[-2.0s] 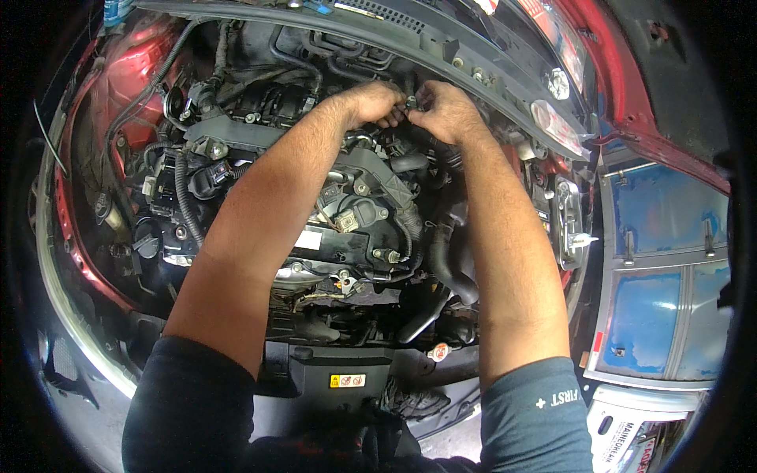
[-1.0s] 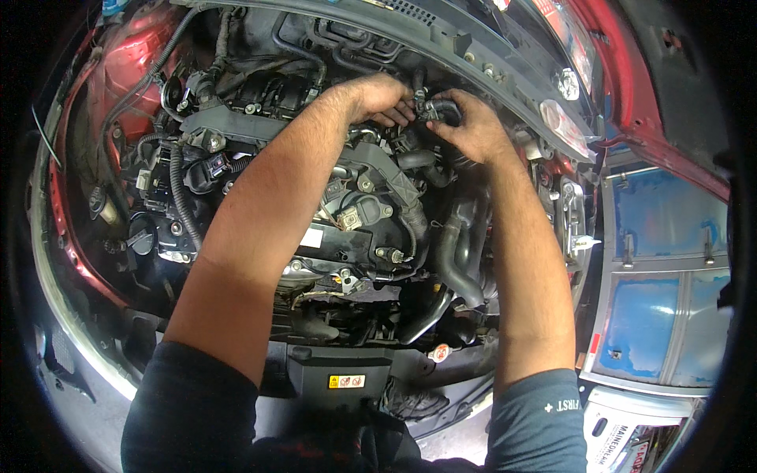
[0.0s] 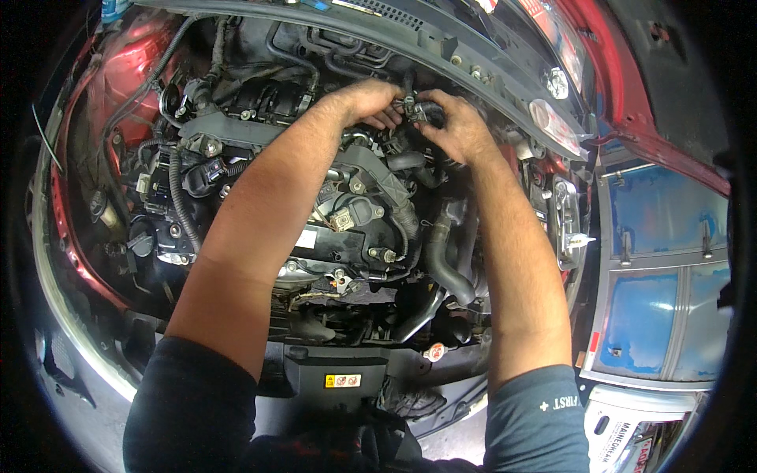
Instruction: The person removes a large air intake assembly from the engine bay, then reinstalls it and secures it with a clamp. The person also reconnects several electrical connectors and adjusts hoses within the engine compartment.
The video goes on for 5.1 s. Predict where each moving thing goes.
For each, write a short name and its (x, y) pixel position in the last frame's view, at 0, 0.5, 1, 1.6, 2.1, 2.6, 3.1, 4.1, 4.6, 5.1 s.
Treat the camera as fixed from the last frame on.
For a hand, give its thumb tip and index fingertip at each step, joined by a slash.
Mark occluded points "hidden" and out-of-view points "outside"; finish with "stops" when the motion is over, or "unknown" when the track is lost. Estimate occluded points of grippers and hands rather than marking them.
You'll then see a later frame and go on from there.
left hand: (400, 93)/(397, 109) (406, 99)/(407, 106) (399, 97)/(394, 97) (218, 369)/(205, 354) (220, 358)/(176, 343) (214, 358)/(176, 346) unknown
right hand: (418, 127)/(422, 94) (433, 366)/(436, 351) (399, 389)/(401, 370) (396, 375)/(398, 361) (404, 367)/(404, 352) (470, 361)/(476, 349) (472, 360)/(474, 353) (469, 360)/(471, 354) stops

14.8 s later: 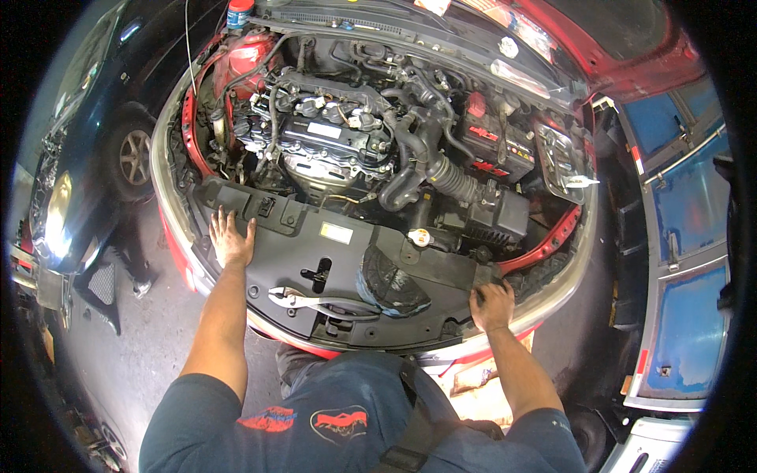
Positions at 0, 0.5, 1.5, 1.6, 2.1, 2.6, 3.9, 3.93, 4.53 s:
right hand: (474, 293)/(477, 291) (474, 293)/(478, 292) (471, 294)/(475, 293) (471, 294)/(475, 293) (471, 293)/(475, 292) (473, 290)/(478, 288) (514, 295)/(512, 288) (523, 268)/(521, 260) (499, 183)/(501, 180)

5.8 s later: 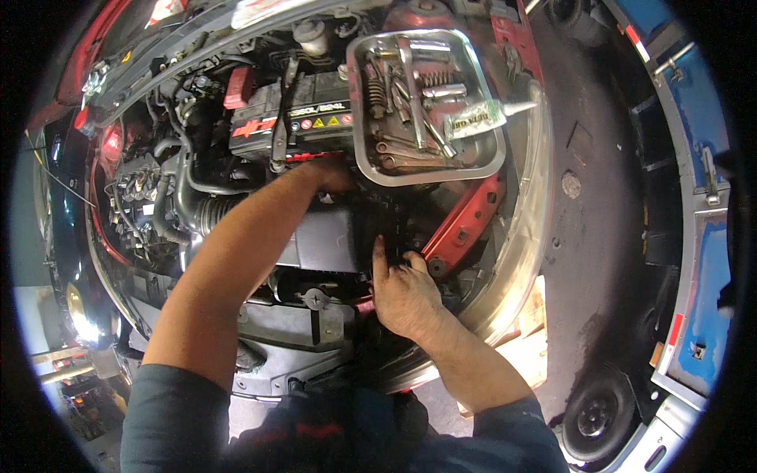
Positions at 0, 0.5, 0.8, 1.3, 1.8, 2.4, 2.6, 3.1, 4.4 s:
black corrugated wiring harness with connector: hidden hidden hidden (334, 166) (282, 175) (300, 174) (308, 157) (316, 169) (289, 167)
left hand: (355, 189)/(356, 177) (351, 172)/(356, 158) (369, 165)/(374, 151) (322, 197)/(319, 183) (296, 193)/(289, 185) (282, 173)/(284, 152) (285, 174)/(281, 144) (305, 153)/(294, 143) (248, 150)/(249, 149)
right hand: (385, 285)/(383, 243) (362, 284)/(371, 244) (363, 275)/(371, 242) (365, 271)/(380, 235) (366, 266)/(385, 241) (317, 196)/(317, 178) (321, 178)/(323, 166) (332, 185)/(320, 176) (355, 177)/(354, 166)

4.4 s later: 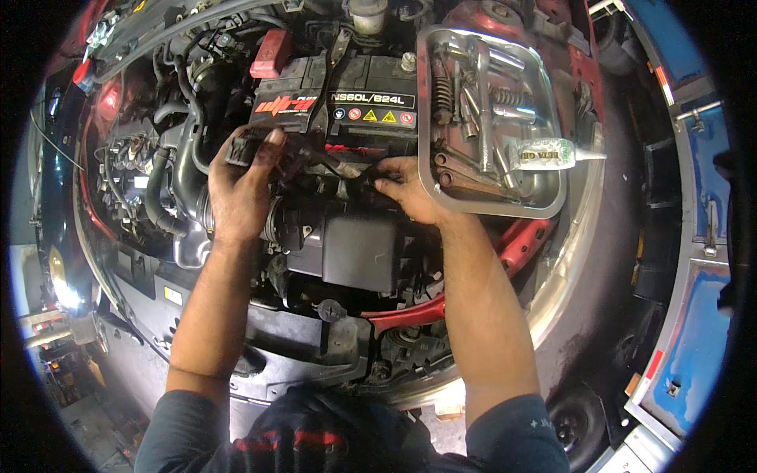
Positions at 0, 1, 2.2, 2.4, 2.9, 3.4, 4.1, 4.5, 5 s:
black corrugated wiring harness with connector: (317, 157) (284, 167) (319, 181) (331, 177) (332, 183) (321, 192) (338, 187) stops
left hand: (277, 133)/(275, 131) (246, 147)/(242, 144) (289, 204)/(288, 179) (288, 193)/(287, 163) (283, 198)/(282, 164) (276, 213)/(270, 177) (290, 221)/(271, 183) (298, 205)/(293, 181) (295, 205)/(295, 180)
right hand: (386, 179)/(385, 165) (347, 192)/(348, 181) (406, 197)/(399, 185) (407, 203)/(402, 190) (408, 209)/(401, 190) (410, 203)/(402, 196) (427, 219)/(409, 207) (407, 208)/(408, 195) (406, 213)/(404, 200)

